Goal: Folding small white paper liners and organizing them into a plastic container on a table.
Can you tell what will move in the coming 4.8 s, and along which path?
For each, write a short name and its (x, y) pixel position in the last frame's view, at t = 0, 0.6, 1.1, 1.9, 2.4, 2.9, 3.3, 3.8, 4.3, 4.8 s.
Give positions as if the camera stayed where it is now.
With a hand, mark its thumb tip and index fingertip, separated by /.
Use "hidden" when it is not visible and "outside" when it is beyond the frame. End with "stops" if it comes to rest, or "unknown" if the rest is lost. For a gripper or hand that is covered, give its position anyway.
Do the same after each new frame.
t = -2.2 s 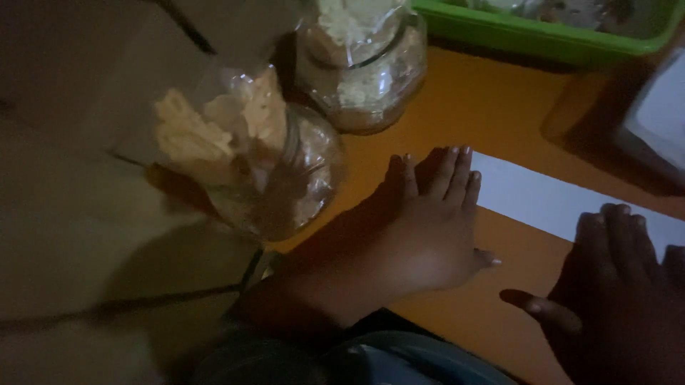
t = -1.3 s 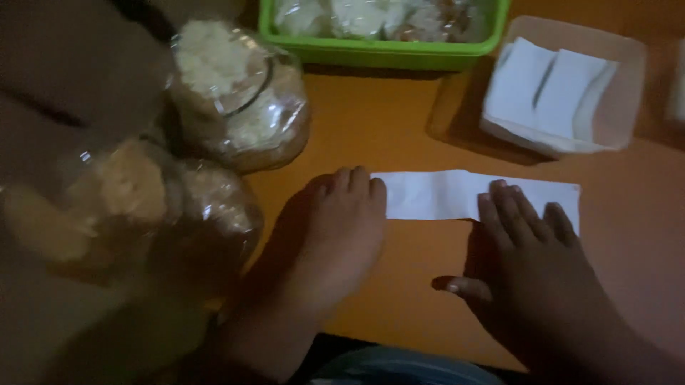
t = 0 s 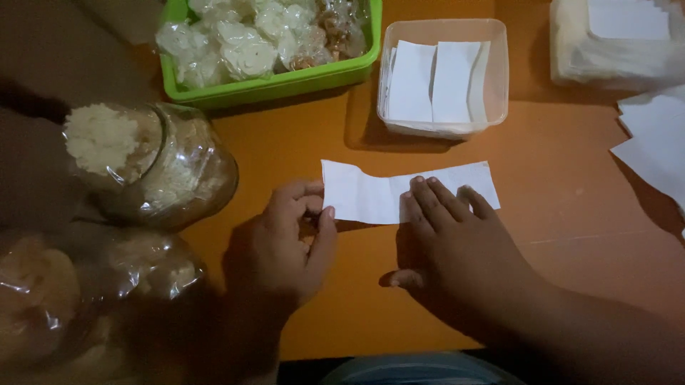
white paper liner: (407, 195) (390, 205) (388, 199) (415, 205) (414, 207) (407, 213) (412, 209) (413, 212) (408, 214) (415, 210)
left hand: (328, 215)/(317, 187) (358, 237)/(351, 212) (363, 227)/(358, 203) (358, 222)/(358, 217) (363, 231)/(359, 213) (364, 232)/(360, 215) (369, 241)/(361, 214) (365, 246)/(362, 212) (365, 245)/(359, 215) (372, 264)/(369, 199)
right hand: (382, 285)/(409, 199) (373, 312)/(382, 231) (368, 315)/(375, 232) (375, 308)/(383, 238) (370, 315)/(397, 266) (402, 264)/(452, 178) (379, 327)/(375, 222) (405, 330)/(427, 218) (402, 308)/(414, 197) (380, 320)/(374, 215)

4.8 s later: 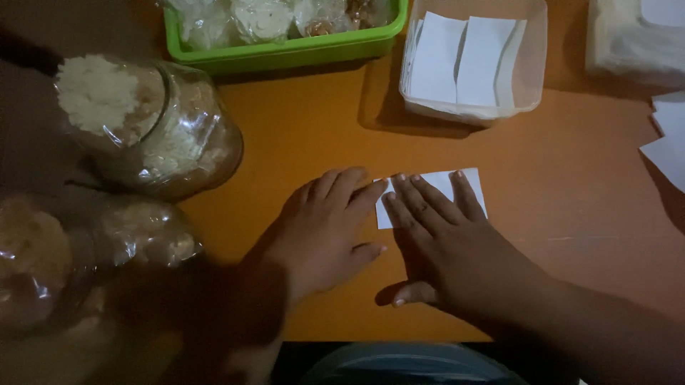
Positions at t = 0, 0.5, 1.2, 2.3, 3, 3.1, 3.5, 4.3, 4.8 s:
white paper liner: (431, 195) (431, 194) (429, 196) (400, 201) (393, 182) (401, 184) (417, 204) (475, 0) (456, 29)
left hand: (380, 248)/(382, 180) (379, 243)/(376, 177) (375, 240)/(372, 179) (385, 211)/(369, 191) (385, 196)/(368, 195) (380, 193)/(368, 186) (384, 193)/(374, 179) outside (438, 38)/(426, 11)
right hand: (386, 305)/(388, 197) (387, 304)/(384, 198) (387, 307)/(369, 226) (408, 219)/(408, 191) (393, 209)/(433, 224) (412, 207)/(417, 172) (426, 203)/(423, 196) (499, 1)/outside (474, 51)/(468, 36)

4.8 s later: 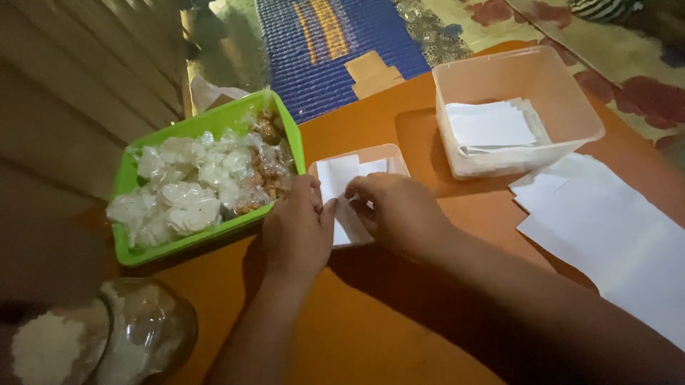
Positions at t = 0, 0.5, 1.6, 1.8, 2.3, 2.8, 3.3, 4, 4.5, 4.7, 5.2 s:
white paper liner: (341, 192) (346, 189) (343, 190) (343, 190) (350, 209) stops
left hand: (330, 202)/(315, 188) (338, 210)/(330, 209) (339, 218)/(335, 207) (336, 215)/(334, 205) (342, 227)/(338, 214) (313, 315)/(315, 317) (315, 299)/(312, 325) (447, 295)/(444, 313) (629, 267)/(626, 250) (605, 282)/(608, 236) (605, 285)/(617, 277)
right hand: (358, 207)/(351, 197) (362, 213)/(353, 208) (356, 219)/(355, 211) (354, 217)/(355, 206) (350, 241)/(348, 234) (328, 315)/(323, 306) (327, 312)/(322, 298) (450, 324)/(449, 324) (665, 300)/(684, 289) (658, 311)/outside (608, 349)/(656, 288)

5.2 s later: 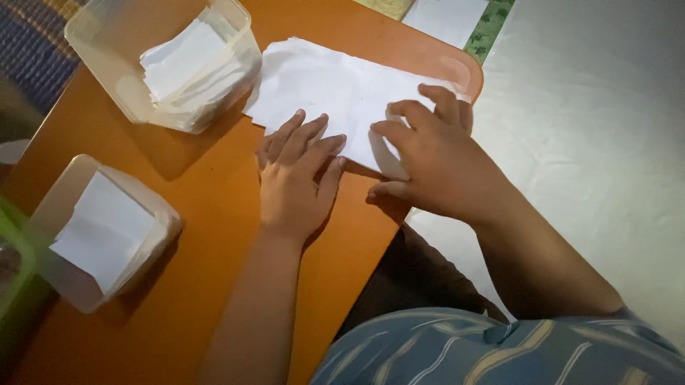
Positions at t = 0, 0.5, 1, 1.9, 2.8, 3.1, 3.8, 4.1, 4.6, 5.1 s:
white paper liner: (355, 105) (356, 105) (360, 124) (192, 334) (204, 344) (198, 353) (201, 350) (210, 344) (200, 337) (184, 338)
left hand: (339, 157)/(342, 144) (354, 169)/(342, 145) (285, 173)/(293, 156) outside outside outside outside outside outside outside
right hand: (372, 204)/(378, 132) (391, 155)/(386, 159) (393, 116)/(404, 127) (159, 293)/(169, 274) (119, 352)/(158, 328) outside/(109, 364) (175, 363)/(147, 329) (223, 370)/(207, 355) (231, 363)/(221, 340) (184, 371)/(186, 338)

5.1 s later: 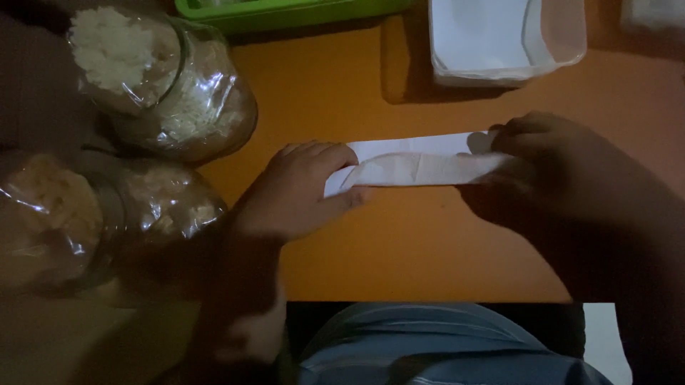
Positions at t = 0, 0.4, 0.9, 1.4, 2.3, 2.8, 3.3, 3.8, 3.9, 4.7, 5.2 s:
white paper liner: (414, 163) (413, 159) (423, 154) (434, 149) (422, 169) (423, 176) (424, 171) (422, 176) stops
left hand: (364, 194)/(353, 173) (346, 176)/(339, 168) (333, 176)/(339, 163) (322, 163)/(326, 133) (338, 167)/(311, 166) (346, 164)/(313, 144) (431, 219)/(419, 150) (411, 210)/(380, 134) (405, 207)/(374, 134) (345, 229)/(333, 136) (333, 229)/(335, 203)
right hand: (468, 194)/(474, 172) (470, 185)/(467, 163) (507, 139)/(514, 143) (531, 139)/(534, 143) (506, 132)/(530, 171) (510, 132)/(543, 96) (428, 218)/(423, 146) (439, 212)/(454, 131) (450, 206)/(464, 129) (531, 187)/(520, 126) (525, 194)/(538, 208)

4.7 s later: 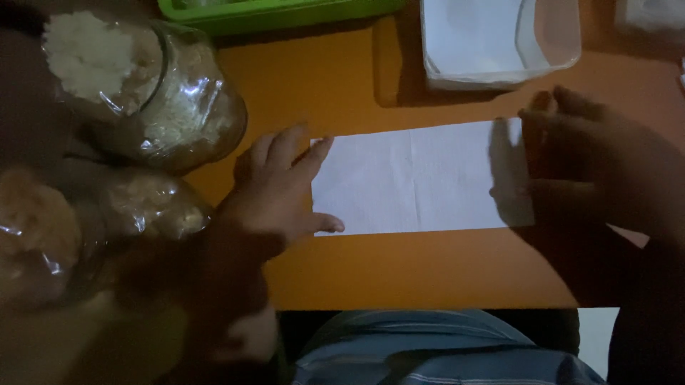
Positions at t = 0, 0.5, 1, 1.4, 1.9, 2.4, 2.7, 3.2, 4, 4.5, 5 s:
white paper liner: (415, 179) (413, 179) (412, 163) (413, 157) (415, 152) (413, 146) (411, 151) stops
left hand: (340, 233)/(326, 138) (327, 233)/(329, 207) (315, 189)/(319, 187) (319, 168)/(313, 167) (318, 163)/(310, 161) (335, 179)/(313, 155) (317, 168)/(313, 154) (318, 170)/(307, 157) (320, 178)/(298, 166) (406, 245)/(404, 165) (425, 262)/(406, 173)
right hand: (527, 188)/(516, 126) (522, 197)/(534, 211) (519, 208)/(510, 172) (511, 210)/(509, 145) (487, 188)/(500, 189) (500, 174)/(528, 184) (495, 187)/(512, 182) (509, 171)/(537, 184) (521, 158)/(560, 168) (466, 182)/(487, 120) (413, 266)/(420, 160)

